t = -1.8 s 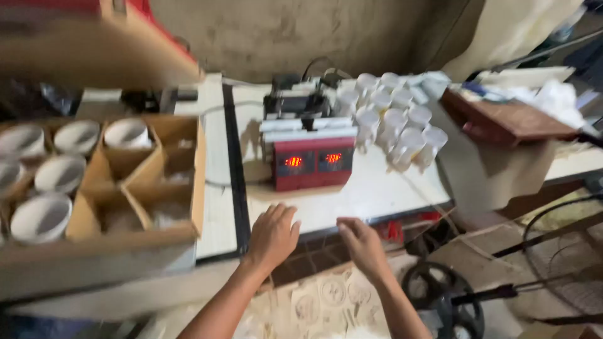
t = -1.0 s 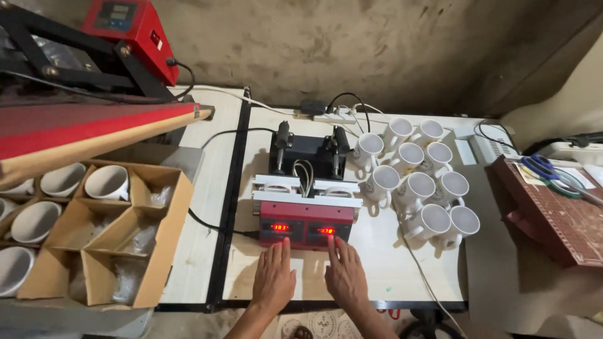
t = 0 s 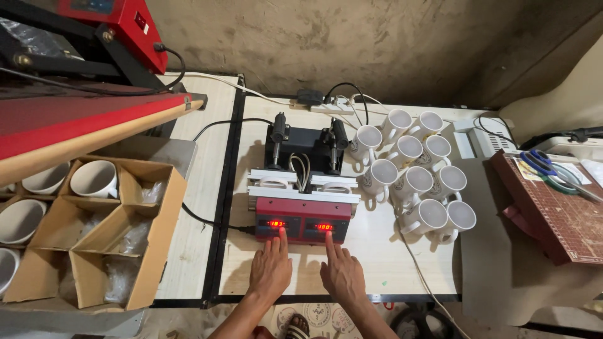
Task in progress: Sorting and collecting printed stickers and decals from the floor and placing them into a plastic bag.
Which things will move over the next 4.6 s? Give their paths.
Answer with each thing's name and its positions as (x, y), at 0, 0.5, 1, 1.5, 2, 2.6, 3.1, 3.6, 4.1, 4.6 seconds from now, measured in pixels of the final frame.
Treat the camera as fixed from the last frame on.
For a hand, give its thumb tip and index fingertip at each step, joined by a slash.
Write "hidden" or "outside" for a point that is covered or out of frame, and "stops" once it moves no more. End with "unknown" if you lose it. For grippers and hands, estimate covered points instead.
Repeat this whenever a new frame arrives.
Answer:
stack of printed paper decals: hidden hidden hidden (350, 304) (350, 304) (350, 304) (340, 320) (333, 313) stops
left hand: (291, 260)/(279, 229) (280, 262)/(277, 230) (281, 275)/(281, 268) outside (307, 320)/(305, 318) (322, 302)/(322, 296) (332, 304)/(332, 282) (325, 294)/(325, 287) (325, 293)/(320, 291) (326, 295)/(321, 293)
right hand: (323, 266)/(332, 233) (321, 268)/(331, 232) (321, 279)/(327, 270) outside outside (348, 325)/(359, 318) (351, 322)/(350, 315) outside outside outside

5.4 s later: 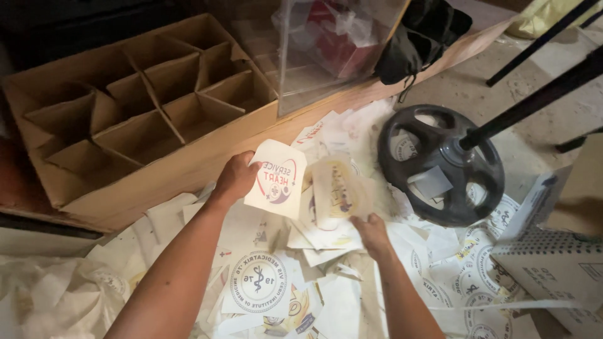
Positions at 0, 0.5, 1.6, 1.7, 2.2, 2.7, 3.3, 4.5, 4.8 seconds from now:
stack of printed paper decals: (277, 179) (307, 160) (266, 177) (267, 178) (272, 170) (296, 171) (298, 136) (322, 145) (310, 146)
round medical seal decal: (258, 282) (258, 282) (258, 282) (261, 284) (304, 245) (308, 172) (300, 138) (316, 145) (303, 148)
left hand: (261, 163)/(255, 165) (274, 150)/(281, 148) (249, 170)/(248, 167) (249, 171)/(250, 168) (255, 165)/(256, 164) (273, 151)/(275, 156) (282, 133)/(271, 141) (282, 130)/(282, 136) (269, 132)/(271, 136)
right hand: (352, 217)/(353, 218) (359, 185)/(359, 183) (282, 265)/(284, 247) (283, 271)/(287, 246) (327, 212)/(323, 210) (341, 175)/(340, 173) (313, 193)/(312, 190) (368, 156)/(369, 147) (347, 158)/(346, 145)

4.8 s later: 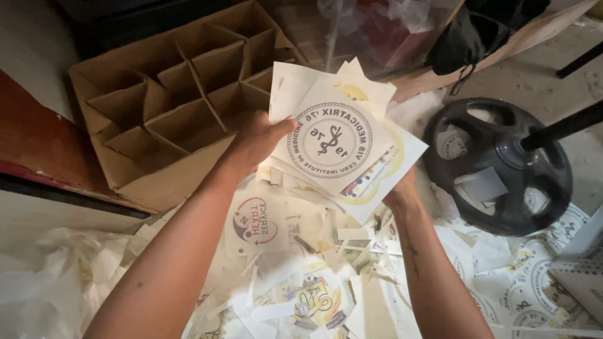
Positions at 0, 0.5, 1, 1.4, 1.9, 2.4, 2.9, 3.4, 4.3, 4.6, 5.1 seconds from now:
stack of printed paper decals: (336, 139) (287, 139) (308, 150) (347, 148) (345, 183) (343, 188) (309, 147) (344, 147) (307, 127) (308, 125) (310, 120)
round medical seal decal: (331, 141) (289, 145) (305, 160) (341, 156) (330, 193) (333, 200) (308, 159) (339, 150) (309, 140) (301, 140) (304, 138)
Service Heart logo decal: (254, 222) (254, 222) (254, 222) (254, 222) (254, 222) (254, 222) (254, 222) (254, 222) (254, 222) (253, 213) (267, 201)
left hand: (295, 123)/(297, 127) (261, 128)/(249, 128) (277, 134)/(261, 136) (306, 135)/(315, 122) (308, 159)/(320, 146) (314, 164)/(322, 147) (289, 137)/(285, 131) (302, 135)/(304, 127) (289, 121)/(276, 122) stops
right hand: (378, 153)/(377, 139) (325, 186)/(338, 164) (351, 172)/(352, 165) (400, 162)/(393, 150) (382, 172)/(373, 167) (394, 159)/(378, 149) (299, 251)/(323, 237) (378, 182)/(374, 174) (289, 203)/(300, 202) (269, 211)/(270, 185) (295, 194)/(294, 190)

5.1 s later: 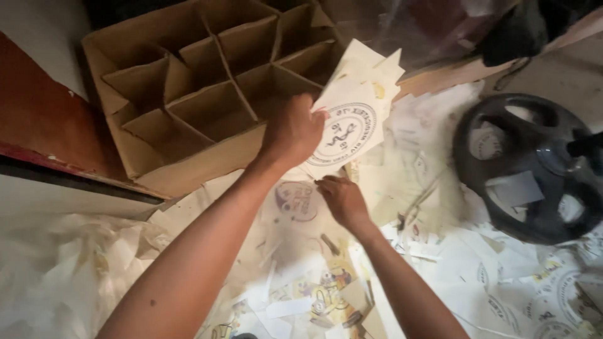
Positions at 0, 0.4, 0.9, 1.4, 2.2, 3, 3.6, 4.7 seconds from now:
stack of printed paper decals: (351, 115) (363, 104) (434, 135) (418, 152) (376, 132) (360, 118) (367, 117) (410, 152)
round medical seal decal: (344, 135) (361, 123) (425, 142) (411, 163) (372, 145) (355, 134) (366, 134) hidden
Service Heart logo decal: (298, 202) (415, 202) hidden hidden hidden hidden hidden hidden
bunch of white decal sheets: hidden hidden hidden (413, 324) (408, 331) (433, 217) (501, 164) (445, 162)
left hand: (326, 112)/(312, 115) (345, 102)/(333, 95) (394, 116)/(383, 98) (382, 134)/(370, 118) (353, 120)/(343, 123) (334, 111)/(326, 111) (340, 113)/(331, 114) (381, 154)/(369, 129)
right hand: (320, 190)/(319, 185) (429, 180)/(428, 170) (467, 174)/(455, 162) (467, 162)/(453, 151) (377, 294)/(367, 287) (453, 197)/(447, 180) (515, 172)/(510, 166) (449, 164)/(463, 148)

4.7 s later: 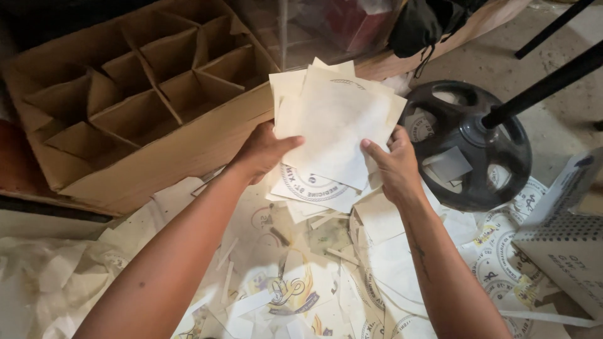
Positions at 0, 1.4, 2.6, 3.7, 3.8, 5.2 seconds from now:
stack of printed paper decals: (332, 137) (319, 132) (324, 140) outside outside outside
left hand: (303, 141)/(294, 122) (281, 125)/(287, 121) (305, 147)/(310, 124) outside outside outside
right hand: (366, 141)/(377, 127) (285, 188)/(294, 171) (335, 167)/(334, 166) outside outside outside

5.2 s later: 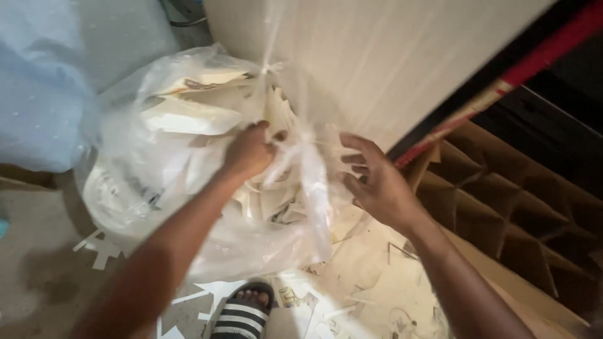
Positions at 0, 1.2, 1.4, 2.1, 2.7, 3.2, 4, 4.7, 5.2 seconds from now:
left hand: (273, 145)/(266, 123) outside outside outside outside outside outside outside outside
right hand: (339, 175)/(339, 139) outside outside outside outside outside outside outside outside

